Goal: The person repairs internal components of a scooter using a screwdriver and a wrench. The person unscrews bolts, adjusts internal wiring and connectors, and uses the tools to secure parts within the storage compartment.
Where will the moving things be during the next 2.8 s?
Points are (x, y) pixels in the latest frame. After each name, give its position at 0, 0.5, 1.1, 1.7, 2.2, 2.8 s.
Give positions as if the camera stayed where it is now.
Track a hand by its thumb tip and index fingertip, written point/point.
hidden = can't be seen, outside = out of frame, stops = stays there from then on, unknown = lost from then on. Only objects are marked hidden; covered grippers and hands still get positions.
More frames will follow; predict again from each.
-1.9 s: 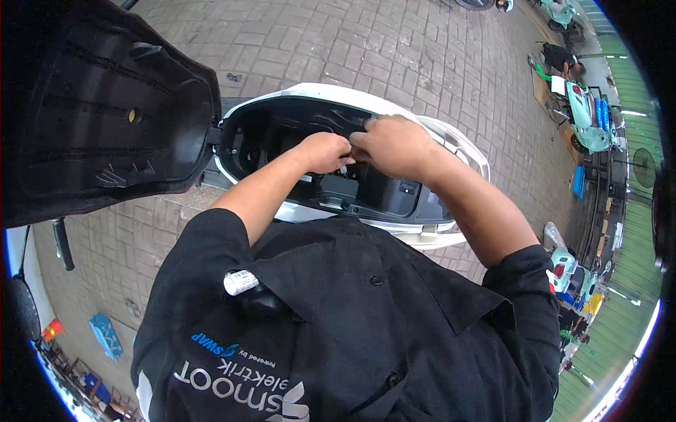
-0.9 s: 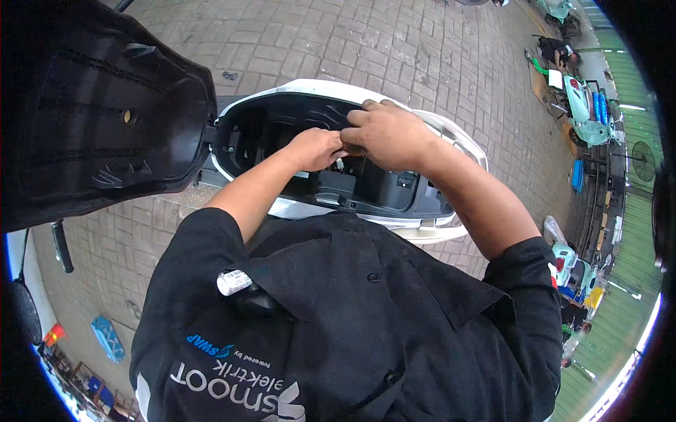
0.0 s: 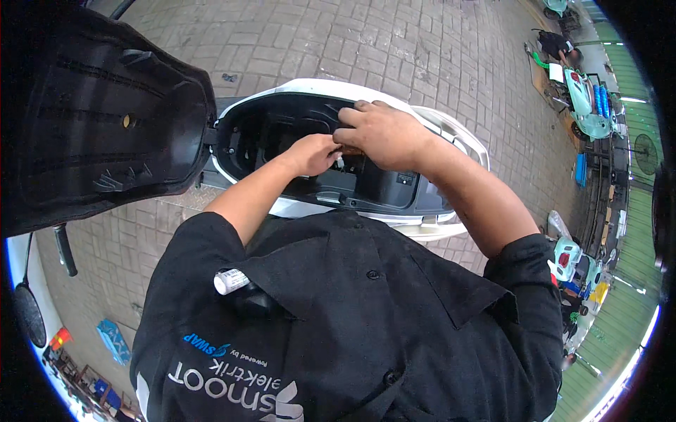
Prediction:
long screwdriver with red, black and green handle: (344, 148) (347, 143) (347, 134) (347, 134) (356, 144) (382, 134)
left hand: (344, 157)/(342, 151) (348, 153)/(344, 146) (345, 153)/(339, 143) (342, 151)/(339, 138) (326, 163)/(329, 151) (321, 163)/(323, 161)
right hand: (360, 147)/(343, 138) (354, 148)/(354, 130) (352, 147)/(356, 126) (353, 144)/(349, 122) (371, 158)/(358, 129) (400, 139)/(402, 126)

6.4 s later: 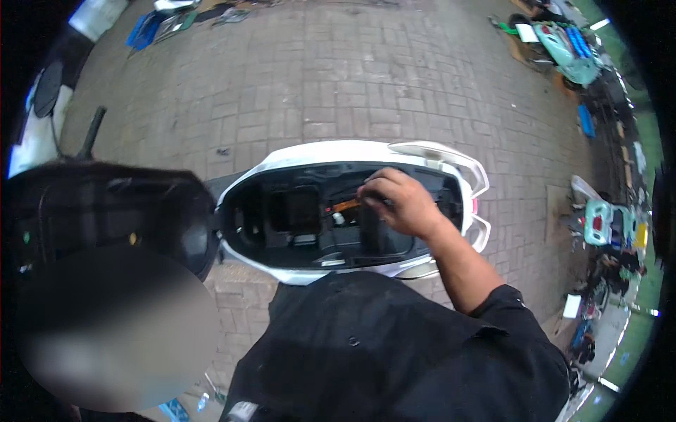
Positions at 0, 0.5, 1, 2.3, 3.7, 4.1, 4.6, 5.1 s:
right hand: (374, 202)/(371, 191) (370, 208)/(364, 198) (363, 209)/(358, 198) (362, 206)/(358, 196) (364, 203)/(360, 195) (365, 212)/(358, 203) (371, 222)/(363, 214) (374, 221)/(367, 213)

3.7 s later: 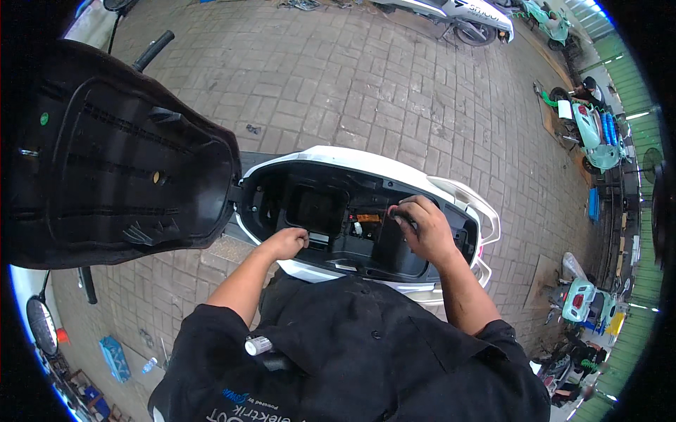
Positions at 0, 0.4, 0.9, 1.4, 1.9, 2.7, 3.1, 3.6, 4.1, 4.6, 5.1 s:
long screwdriver with red, black and green handle: (391, 212) (389, 217) (392, 223) (394, 225) (394, 225) (391, 217) (378, 204) (376, 200) stops
left hand: (301, 241)/(304, 244) (326, 236)/(325, 233) (389, 215)/(379, 220) (388, 216)/(379, 222) (387, 216)/(379, 220) (381, 215)/(376, 215) (370, 209)/(371, 203) (371, 208)/(376, 197) (377, 207)/(378, 201) (376, 208)/(375, 203) (376, 208)/(372, 201)
right hand: (400, 219)/(399, 211) (398, 227)/(395, 218) (399, 238)/(397, 228) (402, 238)/(400, 228) (404, 238)/(402, 229) (396, 222)/(408, 211) (377, 204)/(395, 206) (391, 207)/(384, 201) (383, 204)/(387, 196) (383, 206)/(385, 192) (377, 207)/(383, 193)

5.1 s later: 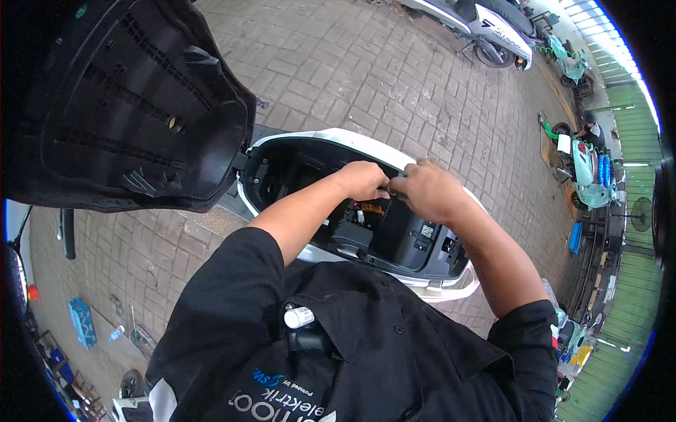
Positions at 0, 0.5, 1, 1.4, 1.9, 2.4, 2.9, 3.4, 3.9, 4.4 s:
left hand: (386, 199)/(382, 191) (383, 197)/(380, 192) (384, 194)/(377, 187) (382, 199)/(376, 192) (375, 193)/(375, 185) (375, 192)/(367, 189) (380, 197)/(377, 191) (379, 197)/(374, 187) (378, 197)/(377, 189) (366, 208)/(365, 180)
right hand: (395, 195)/(401, 184) (399, 195)/(397, 181) (396, 191)/(398, 176) (406, 196)/(396, 189) (399, 190)/(405, 186) (393, 189)/(402, 175) (399, 205)/(392, 189) (401, 199)/(401, 184) (395, 195)/(392, 168) (401, 199)/(403, 168)

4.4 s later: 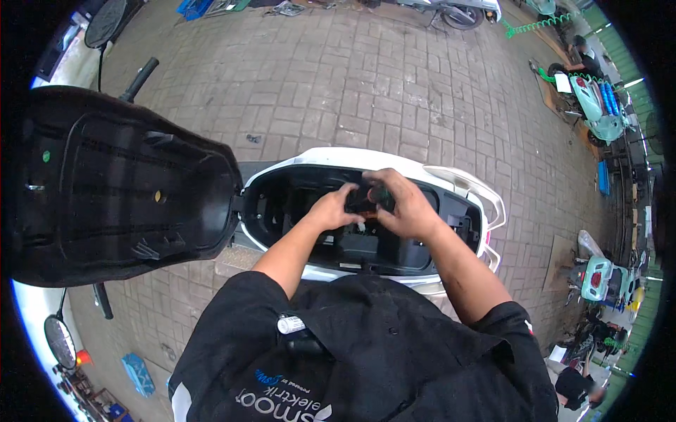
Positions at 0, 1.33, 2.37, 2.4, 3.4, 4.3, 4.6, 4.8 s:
long screwdriver with red, black and green handle: (374, 195) (453, 213) (457, 222) (456, 222) (454, 228) (451, 229) (449, 228) (445, 223)
left hand: (362, 218)/(355, 190) (346, 209)/(340, 212) (344, 209)/(337, 206) (343, 209)/(337, 206) (342, 209)/(339, 210) (344, 209)/(338, 210) (346, 207)/(340, 205) (331, 208)/(326, 208)
right hand: (378, 206)/(370, 175) (475, 232)/(479, 223) (481, 238)/(485, 227) (481, 238)/(485, 227) (480, 243)/(483, 232) (476, 243)/(479, 232) (475, 239)/(478, 227) (470, 233)/(474, 218)

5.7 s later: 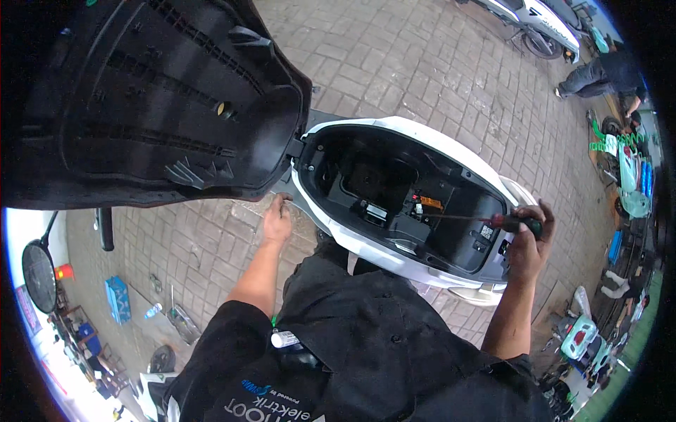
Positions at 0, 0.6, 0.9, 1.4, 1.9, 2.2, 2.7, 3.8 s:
long screwdriver with red, black and green handle: (488, 220) (528, 291) (390, 215) (301, 279) (313, 280) (310, 283) (313, 277) (308, 274)
left hand: (281, 203)/(286, 195) (357, 222)/(358, 214) (369, 247)/(366, 238) (303, 304)/(296, 309) (313, 304)/(304, 310) (311, 306)/(303, 314) (314, 300)/(306, 308) (308, 297)/(305, 299)
right hand: (524, 227)/(539, 202) (581, 278)/(593, 257) (429, 179)/(424, 165) (335, 191)/(327, 184) (331, 187)/(328, 181) (330, 187)/(330, 182) (337, 184)/(336, 175) (339, 195)/(328, 186)

